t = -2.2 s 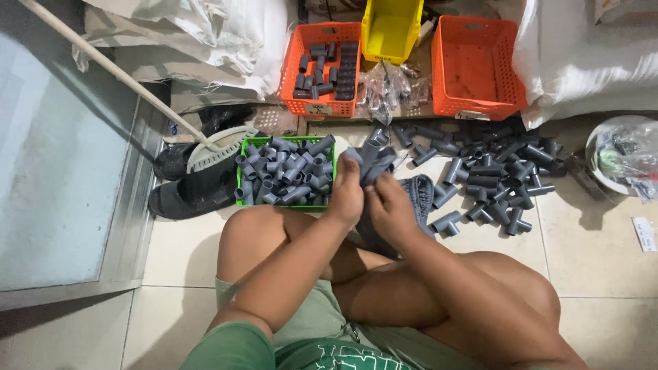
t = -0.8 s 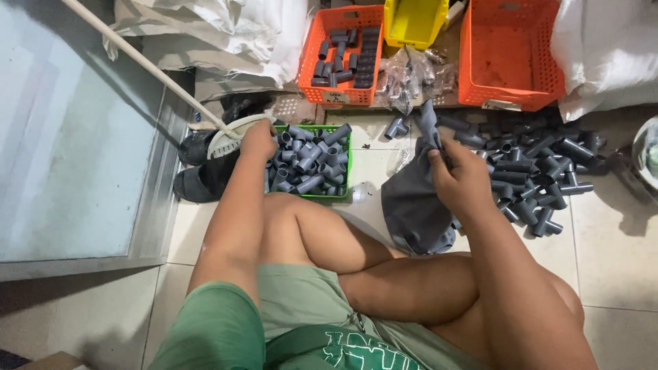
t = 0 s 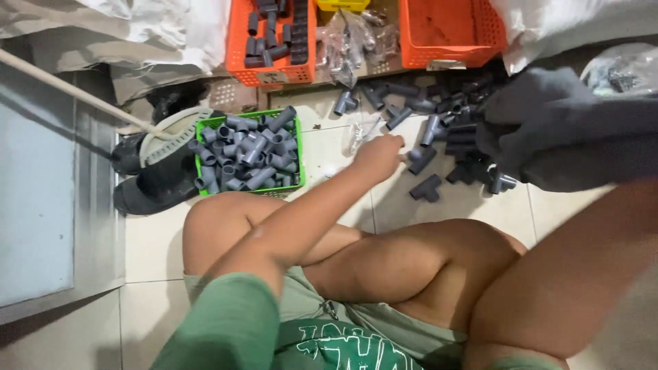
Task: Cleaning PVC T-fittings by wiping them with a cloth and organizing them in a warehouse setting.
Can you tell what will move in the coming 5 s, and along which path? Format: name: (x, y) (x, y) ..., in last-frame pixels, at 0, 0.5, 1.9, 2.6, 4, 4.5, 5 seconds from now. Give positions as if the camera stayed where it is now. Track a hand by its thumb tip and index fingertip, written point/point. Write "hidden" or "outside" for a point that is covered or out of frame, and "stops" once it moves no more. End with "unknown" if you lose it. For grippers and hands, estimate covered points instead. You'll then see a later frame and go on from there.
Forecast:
gray cloth: (565, 134) (548, 115) (386, 148) (393, 150) (391, 149) (366, 159) (358, 162)
gray PVC T-fitting: (421, 160) (400, 146) (311, 127) (305, 127) (298, 128) (304, 137) (306, 125)
left hand: (402, 159)/(398, 148) (402, 156)/(391, 144) (322, 134)/(312, 125) (293, 123)/(305, 118) (312, 140)/(310, 125) (317, 150)/(313, 132) (303, 111)/(310, 115)
right hand: outside/(619, 33) (656, 89)/(627, 53) (328, 151)/(314, 131) (332, 139)/(337, 133) (348, 141)/(335, 148) (336, 143)/(332, 159) (344, 153)/(342, 155)

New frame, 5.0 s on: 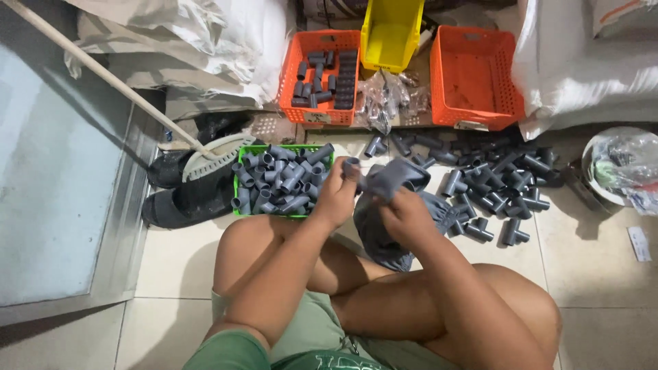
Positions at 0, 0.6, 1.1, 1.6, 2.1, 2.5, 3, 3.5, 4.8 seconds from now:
gray cloth: (396, 213) (408, 198) (396, 229) (391, 219) (400, 205) (405, 208) (401, 219) (392, 226) (396, 205)
gray PVC T-fitting: (356, 173) (365, 187) (378, 206) (362, 172) (364, 179) (363, 174) (364, 181) (383, 189) (387, 189)
left hand: (352, 159)/(354, 163) (371, 192)/(367, 181) (390, 224)/(377, 195) (365, 172)/(355, 167) (367, 190)/(365, 181) (358, 177)/(356, 171) (351, 178)/(360, 177) (382, 196)/(372, 186) (393, 201)/(386, 182)
right hand: (384, 203)/(380, 203) (375, 186)/(380, 210) (378, 195)/(374, 199) (400, 174)/(388, 178) (364, 197)/(377, 202) (361, 200)/(375, 202) (377, 191)/(384, 203) (396, 173)/(384, 184) (408, 176)/(396, 186)

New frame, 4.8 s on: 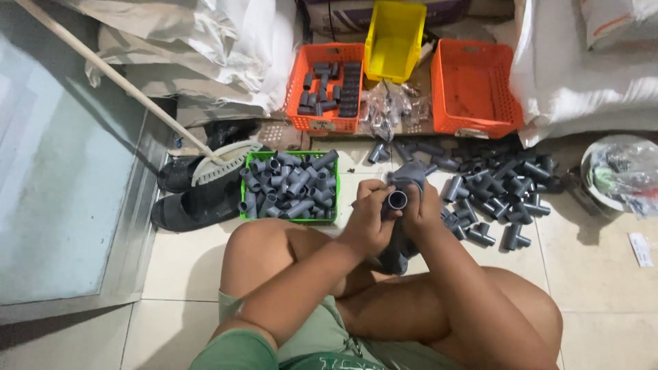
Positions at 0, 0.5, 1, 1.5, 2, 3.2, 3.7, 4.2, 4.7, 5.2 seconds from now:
gray cloth: (403, 216) (393, 222) (394, 225) (394, 230) (401, 221) (384, 236) (393, 214) (392, 235) (387, 224) (394, 231)
gray PVC T-fitting: (395, 200) (373, 191) (382, 194) (370, 195) (369, 175) (369, 196) (373, 195) (386, 208) (367, 189) (368, 186)
left hand: (400, 212)/(394, 193) (378, 181)/(380, 186) (387, 205)/(378, 187) (376, 197)/(374, 187) (370, 178)/(354, 174) (380, 199)/(362, 184) (373, 195)/(376, 187) (396, 219)/(385, 197) (358, 189)/(357, 177) (358, 178)/(363, 182)
right hand: (414, 188)/(403, 198) (399, 192)/(402, 194) (400, 203)/(389, 204) (391, 212)/(385, 213) (394, 195)/(398, 193) (392, 197)/(384, 205) (392, 207)/(388, 203) (402, 181)/(392, 193) (396, 201)/(387, 200) (394, 211)/(399, 207)

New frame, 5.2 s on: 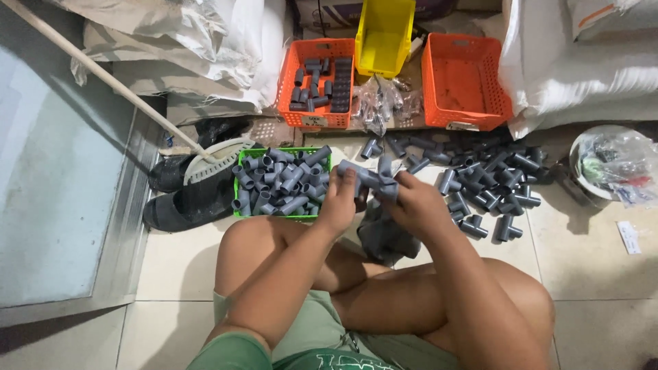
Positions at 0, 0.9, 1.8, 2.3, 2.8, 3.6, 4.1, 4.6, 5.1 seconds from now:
gray cloth: (386, 221) (384, 217) (378, 220) (386, 218) (383, 206) (385, 213) (381, 235) (400, 212) (510, 192)
gray PVC T-fitting: (359, 176) (383, 196) (365, 185) (367, 179) (377, 196) (355, 189) (350, 192) (260, 174) (268, 196)
left hand: (349, 168)/(354, 172) (387, 213)/(372, 187) (374, 191)/(366, 175) (375, 186)/(363, 169) (379, 200)/(373, 189) (361, 201)/(359, 182) (357, 180)/(354, 186) (271, 181)/(258, 170) (269, 213)/(263, 192)
right hand: (386, 200)/(391, 196) (399, 175)/(385, 191) (381, 196)/(375, 193) (393, 180)/(395, 181) (391, 185)/(380, 181) (383, 199)/(370, 208) (370, 216)/(366, 217) (420, 191)/(417, 187) (570, 166)/(570, 151)

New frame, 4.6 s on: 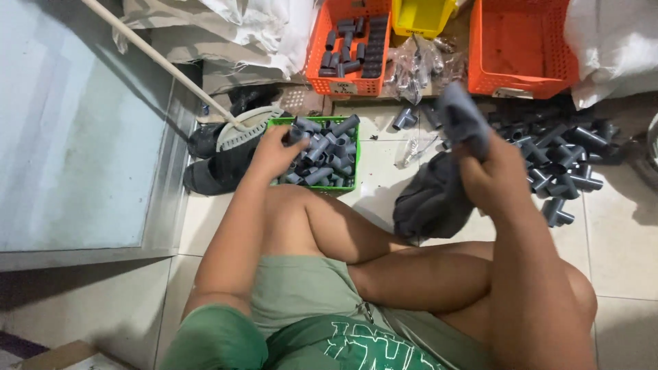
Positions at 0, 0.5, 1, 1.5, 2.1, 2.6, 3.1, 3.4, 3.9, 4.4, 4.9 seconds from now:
gray cloth: (437, 180) (577, 164) (654, 171) (605, 148) (507, 159) (469, 181) (453, 166) (457, 172) (468, 172) (450, 173) (455, 190)
gray PVC T-fitting: (295, 134) (303, 158) (327, 137) stops
gray PVC T-fitting: (404, 120) (404, 120) (404, 120) (413, 112) (422, 133) (413, 148) (409, 140) (419, 144) (439, 152) (419, 149) (406, 157)
left hand: (306, 142)/(294, 131) (305, 175)/(300, 154) (328, 153)/(316, 134) (409, 136)/(415, 126) (428, 144)/(428, 128) (413, 159)/(409, 139) (413, 128)/(411, 133) (408, 126)/(410, 129) (432, 157)/(426, 149) (405, 137)/(416, 141) (402, 139)/(404, 152)
right hand: (463, 158)/(460, 152) outside outside outside (456, 139)/(468, 120) (431, 156)/(423, 154) (438, 157)/(433, 150) (418, 154)/(411, 133) (455, 138)/(449, 132) (436, 159)/(437, 138) (421, 172)/(411, 169)

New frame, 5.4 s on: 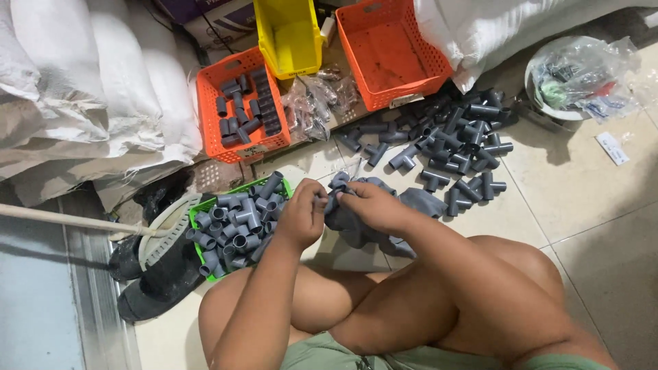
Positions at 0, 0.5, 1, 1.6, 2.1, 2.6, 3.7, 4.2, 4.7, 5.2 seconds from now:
gray cloth: (382, 216) (384, 202) (386, 203) (377, 198) (373, 203) (377, 212) (374, 205) (370, 207) (381, 217) (365, 230)
gray PVC T-fitting: (329, 202) (318, 187) (327, 191) (312, 183) (309, 185) (309, 186) (299, 188) (280, 186) (306, 197) (311, 201)
left hand: (321, 191)/(324, 196) (304, 177)/(311, 174) (340, 195)/(326, 185) (312, 181)/(312, 172) (308, 184)/(310, 168) (314, 176)/(311, 175) (278, 173)/(299, 171) (253, 172)/(273, 173) (282, 184)/(297, 178) (292, 192)/(303, 184)
right hand: (343, 198)/(334, 201) (342, 188)/(333, 177) (354, 179)/(344, 171) (325, 191)/(333, 177) (326, 195)/(334, 188) (337, 207)/(336, 208) (332, 211)/(319, 224) (330, 214)/(314, 199) (337, 214)/(326, 211) (346, 209)/(330, 208)

